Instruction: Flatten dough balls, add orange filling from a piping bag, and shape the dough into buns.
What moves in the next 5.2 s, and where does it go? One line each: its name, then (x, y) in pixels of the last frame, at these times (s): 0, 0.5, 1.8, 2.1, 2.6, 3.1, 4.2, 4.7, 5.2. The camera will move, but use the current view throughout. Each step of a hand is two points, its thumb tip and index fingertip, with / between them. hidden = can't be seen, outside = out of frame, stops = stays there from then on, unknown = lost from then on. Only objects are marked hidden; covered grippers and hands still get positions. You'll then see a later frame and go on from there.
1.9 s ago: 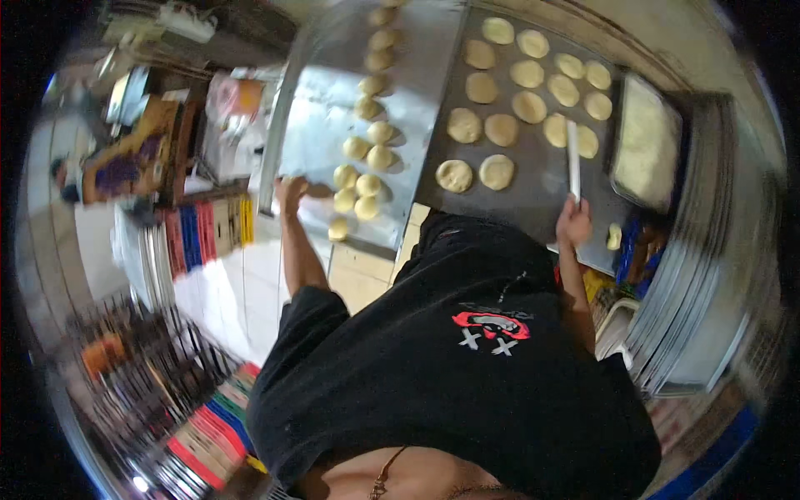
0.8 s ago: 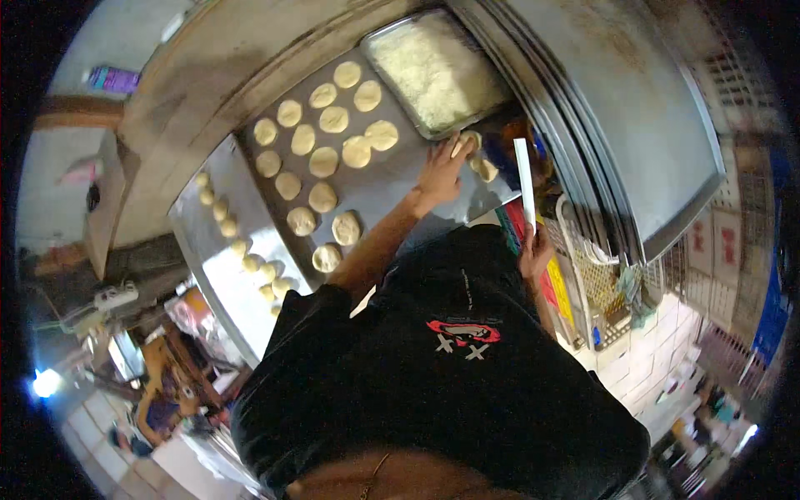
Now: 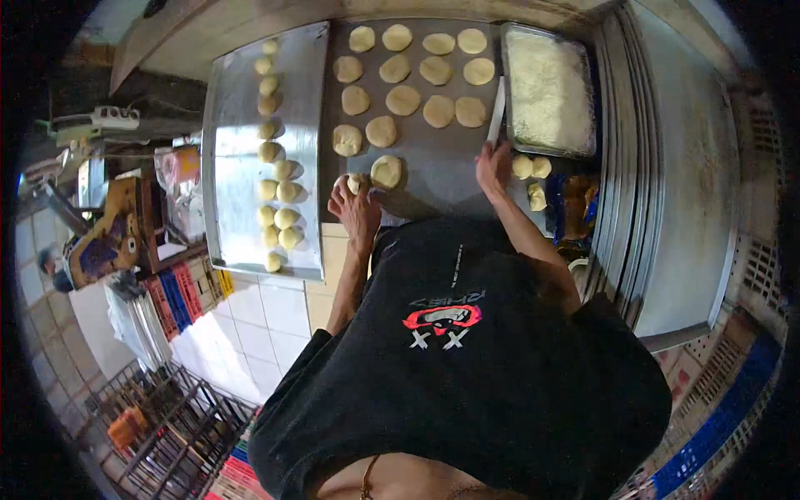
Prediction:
white rolling pin: (496, 115) (480, 107) stops
orange and blue filling bag: (574, 205) (574, 205) (540, 295) (526, 208) (444, 154) (415, 150) (419, 131) (416, 139) (377, 117)
flattened dough round: (356, 185) (351, 180) (348, 190) (348, 190) (348, 190) (348, 190) (363, 193) (300, 144) (291, 142)
left hand: (369, 196)/(363, 176) (363, 189)/(362, 174) (499, 238)/(503, 233) (484, 194)/(498, 211) (437, 199)/(439, 178) (425, 193)/(420, 142) (366, 203)/(349, 181) (288, 148)/(293, 145) (398, 113)/(414, 115)
right hand: (484, 145)/(493, 143) (524, 185)/(542, 181) (544, 302)/(551, 296) (536, 248)/(547, 223) (453, 203)/(451, 170) (442, 190)/(435, 169) (439, 140)/(441, 119) (435, 154)/(441, 129) (402, 105)/(405, 94)

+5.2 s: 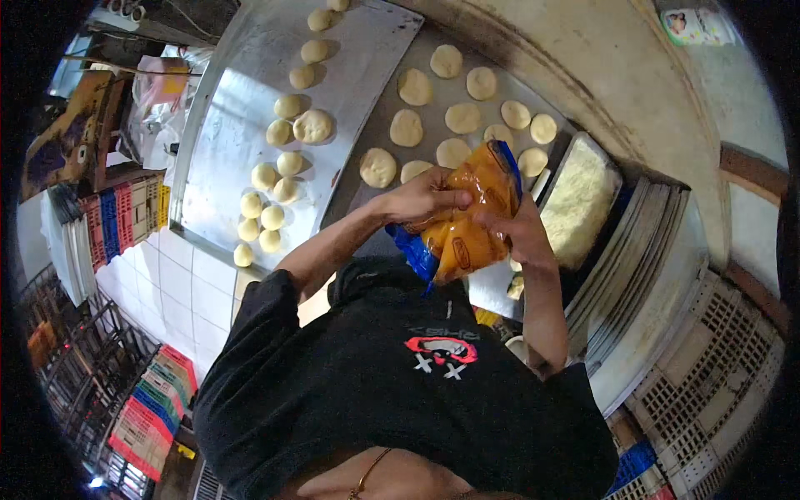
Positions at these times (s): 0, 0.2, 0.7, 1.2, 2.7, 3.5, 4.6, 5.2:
orange and blue filling bag: (462, 216) (476, 171) (479, 115) (475, 119) (506, 176) (518, 193) (506, 194) (442, 158)
left hand: (473, 207)/(478, 203) (475, 136)/(480, 143) (459, 73)/(473, 93) (458, 78)/(467, 99) (512, 129)/(514, 143) (531, 149)/(534, 165) (515, 182)/(508, 179) (421, 100)/(426, 119)
right hand: (482, 204)/(482, 179) (481, 123)/(481, 124) (463, 70)/(472, 84) (462, 76)/(470, 90) (522, 128)/(512, 129) (537, 147)/(519, 150) (516, 164)/(512, 164) (427, 95)/(434, 109)

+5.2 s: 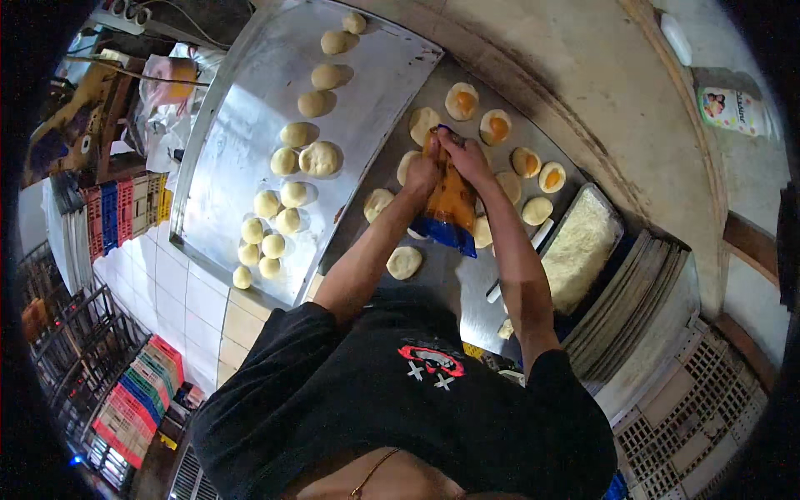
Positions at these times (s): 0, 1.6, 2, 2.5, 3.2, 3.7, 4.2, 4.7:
orange and blue filling bag: (449, 199) (485, 241) (492, 245) (490, 255) (486, 261) (504, 261) (497, 274) (465, 292)
left hand: (433, 137)/(436, 154) (495, 205)/(499, 212) (502, 228)/(488, 228) (506, 207)/(496, 223) (501, 212)/(504, 228) (525, 224)/(522, 217) (511, 261)/(511, 242) (449, 317)/(470, 282)
right hand: (440, 134)/(446, 146) (496, 182)/(490, 191) (510, 226)/(513, 228) (514, 204)/(501, 205) (504, 214)/(497, 214) (532, 214)/(521, 223) (528, 232)/(515, 236) (451, 318)/(467, 289)

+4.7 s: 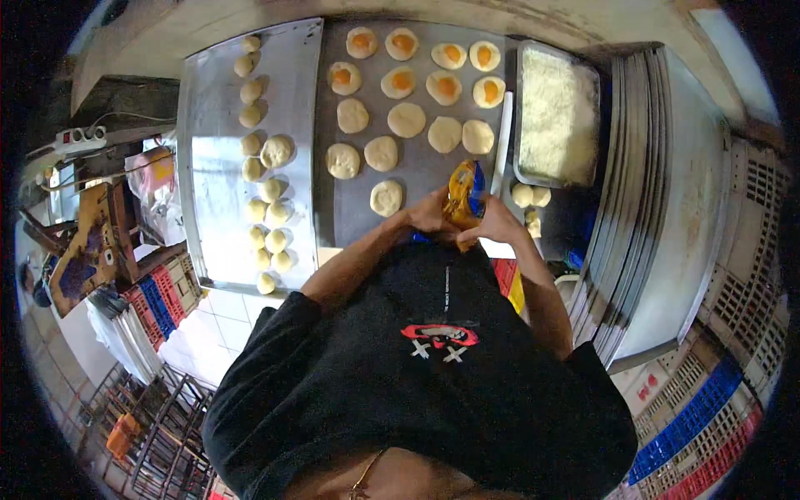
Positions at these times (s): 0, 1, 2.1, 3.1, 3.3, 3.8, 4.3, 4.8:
orange and blue filling bag: (464, 205) (451, 191) (402, 158) (443, 177) (445, 178) (455, 194) (465, 199) (474, 198)
left hand: (460, 237)/(467, 195) (445, 207)/(445, 192) (382, 144)/(386, 140) (424, 137)/(433, 149) (429, 145)/(433, 152) (449, 169)/(446, 169) (451, 165)/(457, 172) (479, 163)/(473, 163)
right hand: (460, 235)/(465, 202) (449, 207)/(463, 185) (373, 124)/(402, 140) (425, 133)/(428, 142) (429, 134)/(430, 145) (448, 153)/(441, 154) (450, 149)/(450, 151) (477, 151)/(470, 160)

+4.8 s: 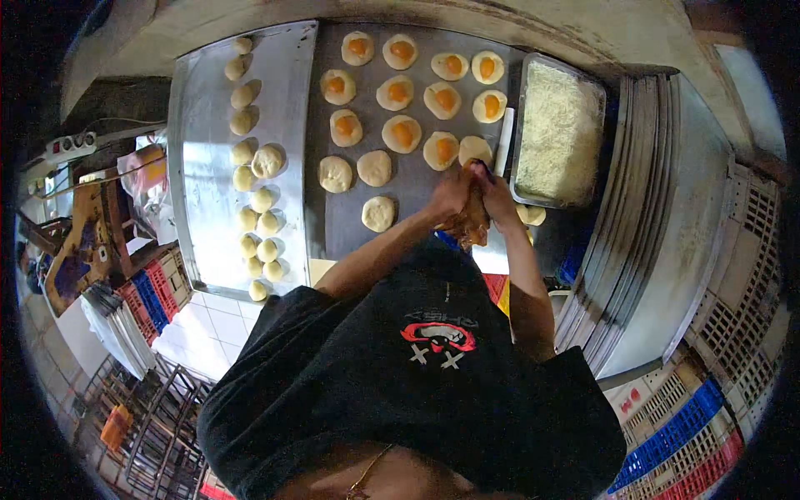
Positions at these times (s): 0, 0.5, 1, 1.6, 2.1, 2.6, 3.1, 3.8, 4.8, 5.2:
orange and blue filling bag: (469, 214) (469, 221) (456, 233) (393, 222) (408, 213) (367, 249) (353, 234) (365, 251) (396, 263) (400, 270)
left hand: (476, 178)/(469, 176) (479, 179)/(473, 180) (454, 231)/(446, 223) (392, 178)/(409, 186) (393, 165)/(416, 181) (358, 191)/(380, 201) (360, 174)/(358, 186) (384, 229)/(380, 228) (398, 206)/(405, 207) (385, 208)/(406, 211)
right hand: (474, 167)/(467, 175) (474, 174)/(478, 172) (456, 223)/(470, 215) (397, 175)/(398, 172) (398, 166)/(408, 160) (364, 186)/(377, 193) (348, 171)/(367, 176) (388, 225)/(396, 221) (390, 205)/(398, 210) (386, 209)/(395, 212)

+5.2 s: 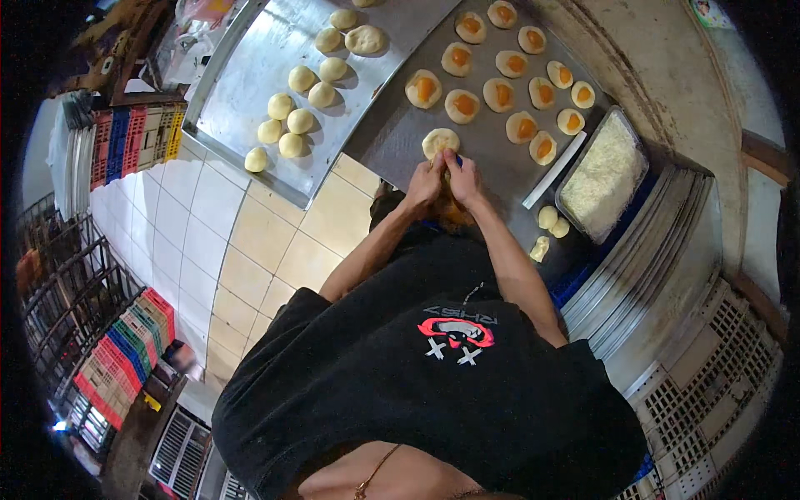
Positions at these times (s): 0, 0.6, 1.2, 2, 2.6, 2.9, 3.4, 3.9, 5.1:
orange and blue filling bag: (448, 201) (447, 212) (578, 283) (570, 296) (469, 397) (457, 366) (487, 388) stops
small dough ball: (548, 216) (548, 216) (548, 216) (548, 216) (548, 216) (548, 216) (547, 206) (503, 199) (525, 224)
irregular dough scrap: (539, 249) (539, 249) (526, 238) (509, 225) (506, 216) (512, 230) (521, 242) hidden (526, 251)
left hand: (437, 151)/(449, 167) (439, 170)/(433, 184) (501, 212)/(508, 200) (498, 222)/(513, 217) (498, 218)/(513, 215) (509, 243)/(526, 234) (529, 215)/(557, 209) (498, 210)/(514, 187) (538, 264)/(540, 252)
right hand: (446, 148)/(444, 160) (440, 166)/(449, 176) (559, 264)/(562, 267) (534, 280)/(538, 288) (464, 400)/(468, 404) (441, 379)/(441, 382) (514, 292)/(523, 286) (535, 214)/(551, 210) (524, 268)/(537, 259)

